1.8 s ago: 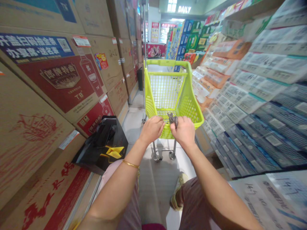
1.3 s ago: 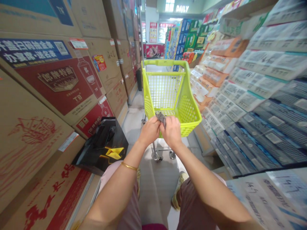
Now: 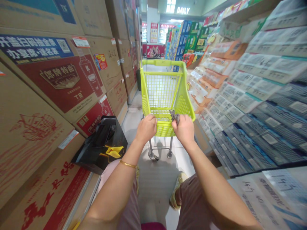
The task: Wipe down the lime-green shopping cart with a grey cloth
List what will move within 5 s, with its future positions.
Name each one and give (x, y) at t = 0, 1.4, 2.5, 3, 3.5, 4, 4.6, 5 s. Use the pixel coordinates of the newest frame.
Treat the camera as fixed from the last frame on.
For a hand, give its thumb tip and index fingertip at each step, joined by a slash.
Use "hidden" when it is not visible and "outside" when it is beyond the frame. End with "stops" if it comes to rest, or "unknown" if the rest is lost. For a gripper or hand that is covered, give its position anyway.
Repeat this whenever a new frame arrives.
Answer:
grey cloth: (175, 116) (158, 118) (163, 118) (172, 117) (164, 118) (176, 117) (166, 117) (170, 118)
right hand: (175, 121)/(176, 121) (159, 123)/(160, 119) (165, 121)/(167, 121) (172, 120)/(174, 120) (164, 121)/(166, 120) (176, 120)/(178, 119) (168, 121)/(169, 119) (170, 122)/(171, 120)

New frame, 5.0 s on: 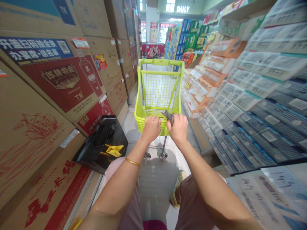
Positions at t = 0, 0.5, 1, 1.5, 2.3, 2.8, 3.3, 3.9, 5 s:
lime-green shopping cart: (159, 96) (160, 96) (160, 96) (163, 97) (170, 97) (172, 98) (172, 98) (169, 97) (167, 98)
grey cloth: (169, 117) (164, 117) (170, 118) (165, 118) (160, 118) (168, 116) (164, 118) (157, 120) (166, 115)
left hand: (160, 120)/(160, 124) (160, 121)/(160, 124) (157, 121)/(156, 126) (154, 121)/(153, 125) (157, 120)/(158, 123) (159, 119)/(159, 124) (158, 120)/(157, 125) (153, 120)/(155, 124) (157, 119)/(156, 125)
right hand: (169, 121)/(170, 119) (166, 122)/(167, 119) (170, 121)/(171, 122) (165, 122)/(167, 123) (159, 123)/(160, 123) (167, 118)/(168, 118) (166, 120)/(165, 118) (157, 124)/(156, 121) (166, 117)/(167, 114)

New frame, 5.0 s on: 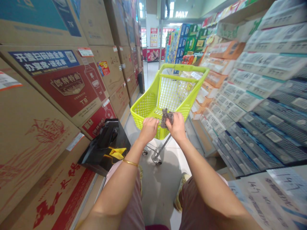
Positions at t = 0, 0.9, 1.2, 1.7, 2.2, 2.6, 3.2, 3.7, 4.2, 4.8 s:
grey cloth: (167, 118) (164, 119) (163, 123) (159, 135) (160, 130) (161, 138) (160, 135) (159, 132) (159, 133) (163, 128)
left hand: (158, 121)/(157, 127) (154, 124)/(155, 122) (154, 132)/(154, 130) (154, 136)/(155, 132) (157, 132)/(157, 133) (157, 130)/(157, 133) (156, 129)/(157, 132) (154, 131)/(157, 133) (153, 131)/(155, 135) (157, 130)/(157, 132)
right hand: (167, 119)/(168, 116) (165, 122)/(165, 117) (164, 126)/(164, 121) (160, 137)/(159, 134) (162, 133)/(161, 129) (163, 140)/(161, 136) (162, 136)/(161, 133) (161, 132)/(161, 127) (157, 135)/(159, 129) (163, 130)/(163, 125)

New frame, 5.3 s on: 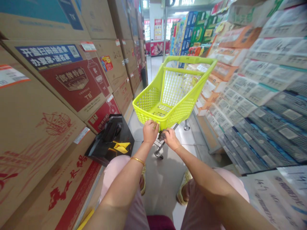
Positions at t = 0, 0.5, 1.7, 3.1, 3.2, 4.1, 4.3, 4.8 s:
lime-green shopping cart: (172, 93) (172, 94) (172, 93) (174, 92) (175, 91) (177, 96) (179, 99) (190, 104)
grey cloth: (162, 136) (163, 123) (163, 130) (172, 116) (177, 112) (159, 124) (155, 121) (154, 125)
left hand: (158, 124)/(158, 127) (158, 124)/(159, 127) (159, 123)/(160, 127) (167, 116)/(166, 110) (169, 116)/(168, 115) (154, 115)/(149, 123) (151, 115)/(144, 124) (151, 116)/(150, 124)
right hand: (165, 136)/(162, 133) (164, 124)/(162, 121) (165, 131)/(163, 128) (173, 118)/(174, 114) (174, 115)/(177, 112) (159, 126)/(159, 121) (156, 124)/(155, 119) (153, 127)/(153, 123)

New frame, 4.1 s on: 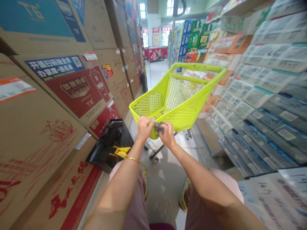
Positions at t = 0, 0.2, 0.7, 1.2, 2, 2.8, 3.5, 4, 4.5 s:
lime-green shopping cart: (175, 101) (178, 103) (188, 108) (202, 111) (205, 114) (203, 114) (206, 115) (206, 113) (207, 112)
grey cloth: (159, 128) (155, 125) (154, 129) (156, 134) (156, 137) (158, 131) (160, 133) (156, 130) (160, 128)
left hand: (154, 119)/(149, 128) (150, 119)/(145, 128) (151, 121)/(150, 128) (152, 121)/(155, 121) (153, 122)/(156, 121) (155, 123)/(157, 122) (156, 127)/(154, 117) (153, 134)/(151, 123) (155, 131)/(151, 124)
right hand: (159, 131)/(159, 126) (156, 128)/(155, 123) (153, 131)/(153, 128) (155, 136)/(153, 135) (158, 138)/(156, 136) (160, 131)/(159, 128) (160, 135)/(159, 131) (159, 133)/(158, 129) (163, 131)/(161, 125)

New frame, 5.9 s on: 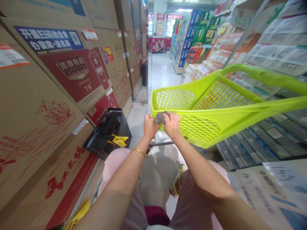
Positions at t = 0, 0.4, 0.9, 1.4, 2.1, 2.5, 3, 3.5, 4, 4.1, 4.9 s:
grey cloth: (160, 118) (161, 125) (165, 116) (160, 132) (161, 119) (161, 130) (166, 119) (161, 125) (163, 124) (162, 121) (164, 127)
left hand: (157, 123)/(157, 124) (157, 122)/(157, 126) (158, 122)/(157, 128) (157, 121)/(156, 127) (157, 124)/(157, 127) (158, 121)/(157, 128) (159, 122)/(157, 128) (158, 122)/(158, 128) (158, 122)/(158, 128) (157, 123)/(158, 126) (165, 112)/(165, 112)
right hand: (162, 120)/(162, 115) (162, 128)/(162, 125) (167, 117)/(167, 112) (162, 133)/(161, 130) (166, 120)/(164, 115) (162, 131)/(161, 129) (168, 119)/(166, 114) (164, 127)/(162, 123) (164, 124)/(163, 120) (166, 121)/(163, 117) (164, 128)/(163, 125)

